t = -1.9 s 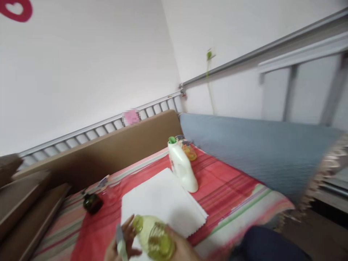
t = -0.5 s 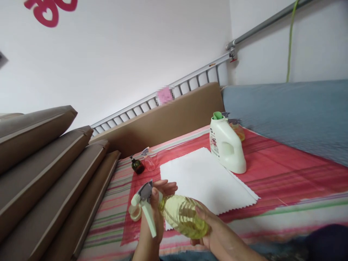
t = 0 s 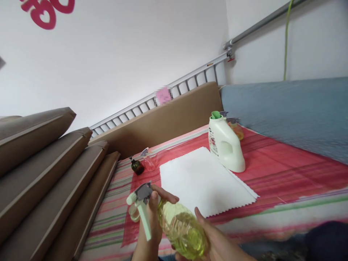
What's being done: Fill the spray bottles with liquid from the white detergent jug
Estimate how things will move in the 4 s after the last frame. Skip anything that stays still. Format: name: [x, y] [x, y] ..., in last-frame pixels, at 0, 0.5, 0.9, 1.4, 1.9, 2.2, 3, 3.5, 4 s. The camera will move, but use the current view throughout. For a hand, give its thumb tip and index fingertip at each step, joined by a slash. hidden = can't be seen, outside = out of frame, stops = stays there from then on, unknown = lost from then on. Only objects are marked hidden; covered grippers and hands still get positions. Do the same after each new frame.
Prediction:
yellow ribbed spray bottle: [183, 230] [176, 227] [179, 225] [178, 223] [176, 220] [177, 220] [179, 219] [182, 221] [187, 209]
grey and green spray head: [141, 196] [128, 194] [134, 194] [135, 194] [136, 193] [137, 194] [143, 190] [148, 191] [163, 179]
left hand: [155, 189]/[163, 198] [144, 184]/[154, 196] [151, 184]/[158, 197] [150, 185]/[156, 196] [151, 184]/[157, 195] [152, 186]/[157, 195] [155, 184]/[160, 193] [163, 185]/[166, 194] [188, 214]/[177, 191]
right hand: [191, 206]/[174, 224] [187, 208]/[168, 230] [186, 207]/[170, 237] [189, 208]/[173, 232] [188, 215]/[175, 221] [189, 210]/[175, 220] [188, 204]/[175, 235] [189, 206]/[177, 232] [195, 203]/[187, 231]

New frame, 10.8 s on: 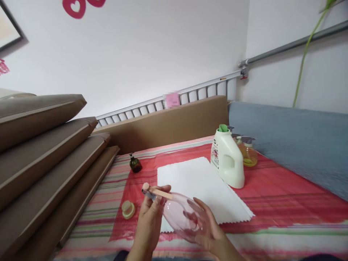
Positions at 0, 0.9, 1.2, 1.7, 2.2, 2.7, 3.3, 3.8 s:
clear pink spray bottle: [183, 216] [185, 222] [189, 220] [186, 200] [182, 199] [182, 199] [184, 201] [182, 202]
grey and pink spray head: [151, 192] [166, 193] [131, 184] [170, 203] [183, 209] [184, 209] [186, 209] [187, 211]
white detergent jug: [227, 158] [227, 158] [227, 158] [227, 158] [227, 158] [224, 158] [240, 175] hidden
left hand: [159, 196]/[161, 190] [176, 200]/[173, 189] [141, 186]/[137, 182] [181, 200]/[177, 189] [189, 214]/[189, 203] [189, 211]/[189, 203] [192, 215]/[192, 205] [192, 221]/[192, 206]
right hand: [202, 232]/[192, 200] [191, 241]/[183, 200] [196, 235]/[189, 201] [183, 210]/[189, 187] [192, 218]/[190, 195] [230, 160]/[231, 160] [234, 157]/[245, 165] unknown

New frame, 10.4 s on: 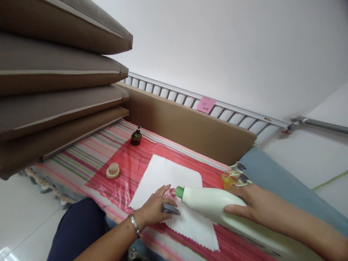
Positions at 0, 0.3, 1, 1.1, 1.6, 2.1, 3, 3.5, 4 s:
grey and pink spray head: [171, 209] [171, 209] [170, 207] [169, 207] [169, 206] [169, 207] [169, 209] [172, 217] [175, 218]
white detergent jug: hidden [234, 219] [229, 197] [223, 189] [215, 181] stops
left hand: [170, 221]/[177, 207] [169, 220]/[177, 207] [171, 218]/[176, 206] [172, 218]/[176, 206] [174, 219]/[177, 206] [174, 221]/[176, 205] [169, 217]/[175, 209] [170, 213]/[176, 204] [170, 209]/[175, 204]

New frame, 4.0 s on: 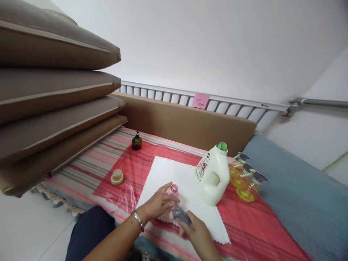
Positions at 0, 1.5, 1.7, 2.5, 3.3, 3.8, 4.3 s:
clear pink spray bottle: [173, 194] [175, 197] [174, 199] [173, 201] [171, 204] stops
grey and pink spray head: [181, 215] [183, 179] [182, 183] [181, 185] stops
left hand: [174, 207]/[179, 201] [176, 203]/[182, 205] [176, 203]/[182, 205] [173, 200]/[178, 197] [181, 196]/[181, 186] [182, 197]/[182, 189] [181, 197]/[182, 186]
right hand: [185, 222]/[185, 226] [186, 183]/[189, 185] [186, 186]/[189, 189] [185, 190]/[185, 190] stops

